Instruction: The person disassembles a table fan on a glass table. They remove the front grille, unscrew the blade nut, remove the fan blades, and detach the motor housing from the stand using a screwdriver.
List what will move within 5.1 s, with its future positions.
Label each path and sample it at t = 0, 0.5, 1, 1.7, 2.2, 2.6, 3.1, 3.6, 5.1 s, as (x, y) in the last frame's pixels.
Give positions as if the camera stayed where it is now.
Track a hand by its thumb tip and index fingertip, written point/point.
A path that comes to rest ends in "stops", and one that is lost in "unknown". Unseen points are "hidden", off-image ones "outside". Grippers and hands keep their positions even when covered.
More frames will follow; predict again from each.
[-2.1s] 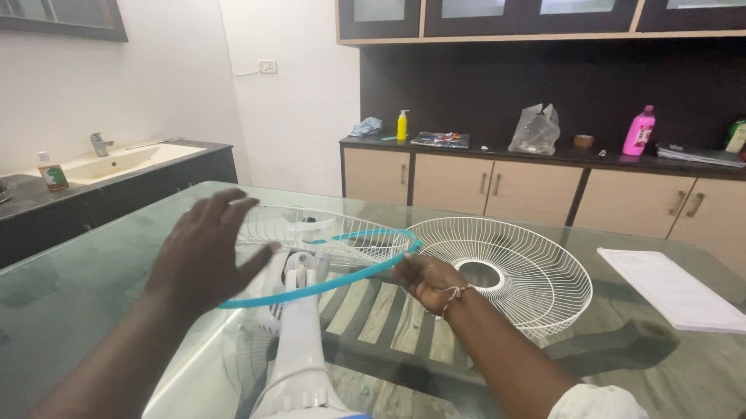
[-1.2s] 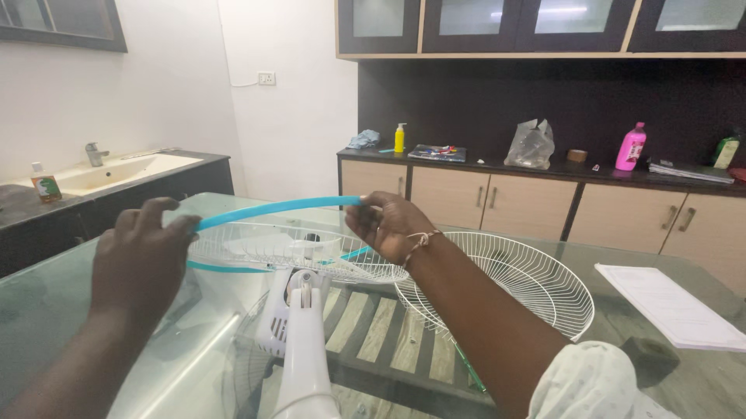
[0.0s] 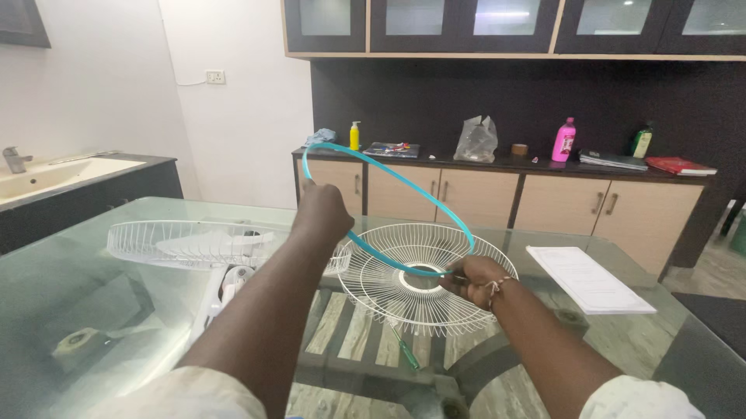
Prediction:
teal plastic rim ring: (389, 211) (444, 254) (435, 271) (437, 280) stops
white table fan with blue base: (224, 300) (224, 300) (224, 300) (224, 300) (224, 300) (224, 300) (208, 328) (180, 323) (146, 296)
translucent three-blade fan propeller: (231, 243) (231, 243) (231, 243) (231, 243) (231, 243) (231, 243) (231, 243) (210, 243) (249, 244)
green screwdriver: (406, 349) (406, 349) (406, 349) (406, 349) (406, 349) (406, 349) (406, 349) (379, 350) (279, 262)
left hand: (344, 218)/(331, 214) (435, 288)/(407, 286) (427, 323)/(395, 323) (422, 336)/(395, 306) (421, 358)/(393, 325) outside/(414, 394) outside/(273, 393) outside/(164, 400) outside
right hand: (451, 265)/(449, 269) (496, 296)/(495, 298) (484, 296)/(509, 293) (480, 313)/(515, 306) (487, 316)/(518, 309) (471, 329)/(497, 328) (399, 358)/(398, 337) (380, 361)/(386, 338) (277, 268)/(282, 259)

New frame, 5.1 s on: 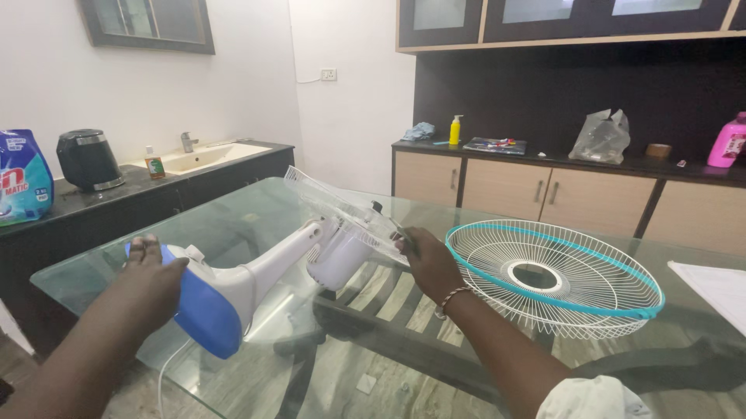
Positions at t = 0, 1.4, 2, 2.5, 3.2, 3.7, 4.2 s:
white table fan with blue base: (286, 254) (238, 273) (252, 275) (236, 278) stops
translucent three-blade fan propeller: (364, 221) (347, 257) (359, 267) (352, 271) (348, 268) stops
green screwdriver: (404, 236) (353, 294) (363, 271) (359, 276) (362, 261) (361, 273) (369, 279)
black round blade nut: (377, 207) (377, 207) (362, 273) (357, 278) (353, 275) (354, 276) (354, 281)
left hand: (173, 274)/(189, 251) (288, 284)/(281, 275) (369, 288)/(358, 243) (362, 289)/(367, 262) (361, 297)/(356, 255) (363, 301)/(354, 245) (369, 306)/(356, 251)
right hand: (398, 242)/(399, 236) (358, 297)/(348, 276) (372, 277)/(363, 262) (359, 278)/(368, 271) (356, 285)/(358, 270) (354, 277)/(363, 259) (356, 279)/(365, 264)

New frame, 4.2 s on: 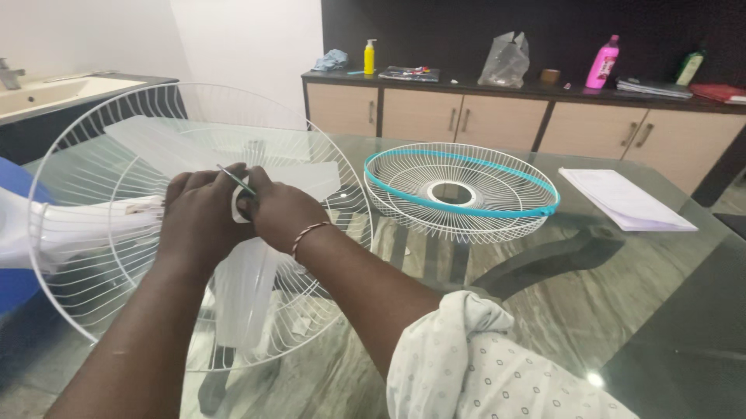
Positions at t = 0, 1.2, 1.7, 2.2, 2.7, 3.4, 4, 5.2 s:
translucent three-blade fan propeller: (242, 200) (246, 194) (249, 196) (252, 204) (249, 197) (242, 193) (234, 185) (238, 190)
green screwdriver: (239, 183) (253, 171) (264, 179) (277, 181) (276, 191) (270, 198) (269, 200) (213, 178)
black round blade nut: (247, 205) (253, 198) hidden hidden hidden hidden hidden (249, 188)
left hand: (265, 227)/(240, 168) (256, 215)/(253, 182) (233, 206)/(245, 193) (249, 209)/(248, 193) (249, 207)/(220, 195) (254, 192)/(235, 204) (255, 199)/(231, 187) (232, 192)/(208, 188)
right hand: (243, 199)/(255, 183) (262, 185)/(254, 175) (266, 192)/(268, 177) (266, 191)/(276, 201) (264, 200)/(276, 211) (258, 207)/(268, 222) (258, 211)/(277, 223) (234, 190)/(268, 189)

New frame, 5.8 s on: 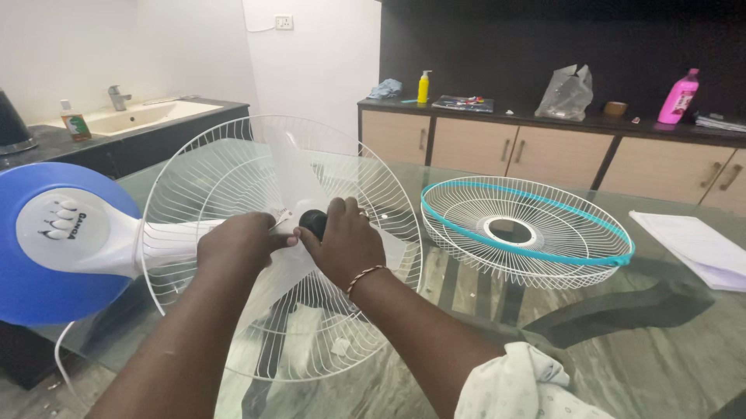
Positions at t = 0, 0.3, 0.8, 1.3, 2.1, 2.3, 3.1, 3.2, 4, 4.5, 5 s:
green screwdriver: (277, 225) (274, 232) hidden hidden hidden hidden (268, 243) (267, 245) (265, 250) stops
left hand: (296, 243)/(272, 244) (297, 249)/(274, 249) (298, 249)/(278, 252) (300, 249)/(278, 260) (297, 226)/(289, 246) (297, 230)/(292, 247) (292, 232)/(291, 250) (291, 234)/(289, 253) (290, 235)/(293, 260) stops
right hand: (300, 233)/(328, 219) (300, 227)/(321, 221) (306, 224)/(330, 224) (311, 254)/(313, 214) (303, 235)/(306, 229) (305, 234)/(308, 234) (302, 242)/(322, 228) (300, 243)/(323, 230) (295, 227)/(314, 214) (298, 232)/(318, 230) (299, 237)/(331, 233)

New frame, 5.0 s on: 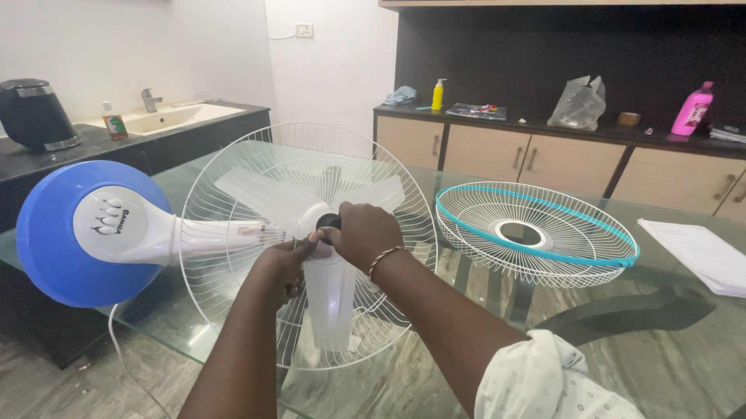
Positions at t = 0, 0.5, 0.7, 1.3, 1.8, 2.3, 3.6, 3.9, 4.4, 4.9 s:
black round blade nut: (329, 228) (327, 225) (327, 224) (326, 224) (328, 227) (327, 228) (327, 225) (327, 225) (332, 228) (358, 224)
right hand: (322, 232)/(351, 230) (327, 225)/(348, 226) (325, 233)/(328, 217) (324, 230)/(336, 215) (326, 236)/(327, 207) (322, 230)/(338, 227) (325, 237)/(337, 222) (327, 238)/(337, 212) (326, 241)/(327, 225) (350, 232)/(356, 216)

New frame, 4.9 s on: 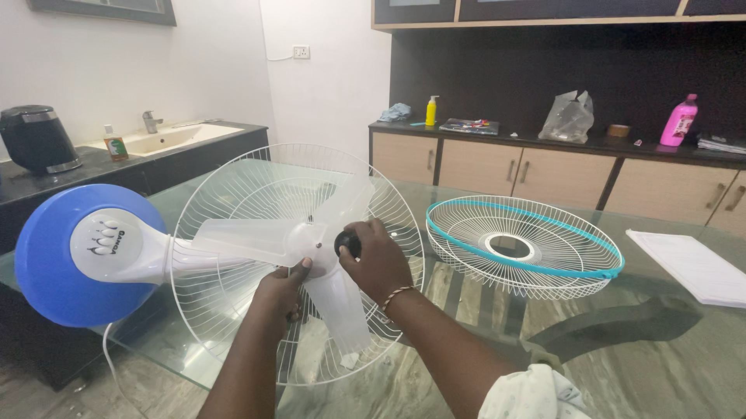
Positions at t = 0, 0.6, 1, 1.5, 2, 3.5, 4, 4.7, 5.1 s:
translucent three-blade fan propeller: (310, 244) (329, 247) (329, 247) (329, 247) (329, 247) (322, 263) (320, 254) (320, 247) (322, 243)
green screwdriver: (288, 274) (292, 274) (364, 271) (372, 277) (310, 230) (249, 291) (296, 299) (295, 297) (301, 295)
black round blade nut: (347, 244) (420, 246) (481, 243) (488, 251) (496, 259) stops
left hand: (309, 260)/(309, 280) (314, 267)/(289, 273) (379, 276)/(371, 274) (387, 279)/(380, 279) (317, 236)/(312, 228) (254, 279)/(255, 270) (277, 269)/(279, 253) (277, 269)/(276, 254) (286, 268)/(286, 253)
right hand: (342, 251)/(348, 235) (412, 256)/(417, 238) (472, 251)/(479, 233) (474, 262)/(479, 241) (357, 255)/(357, 225) (302, 296)/(308, 230) (304, 287)/(315, 227) (334, 257)/(337, 257) (337, 258)/(335, 259)

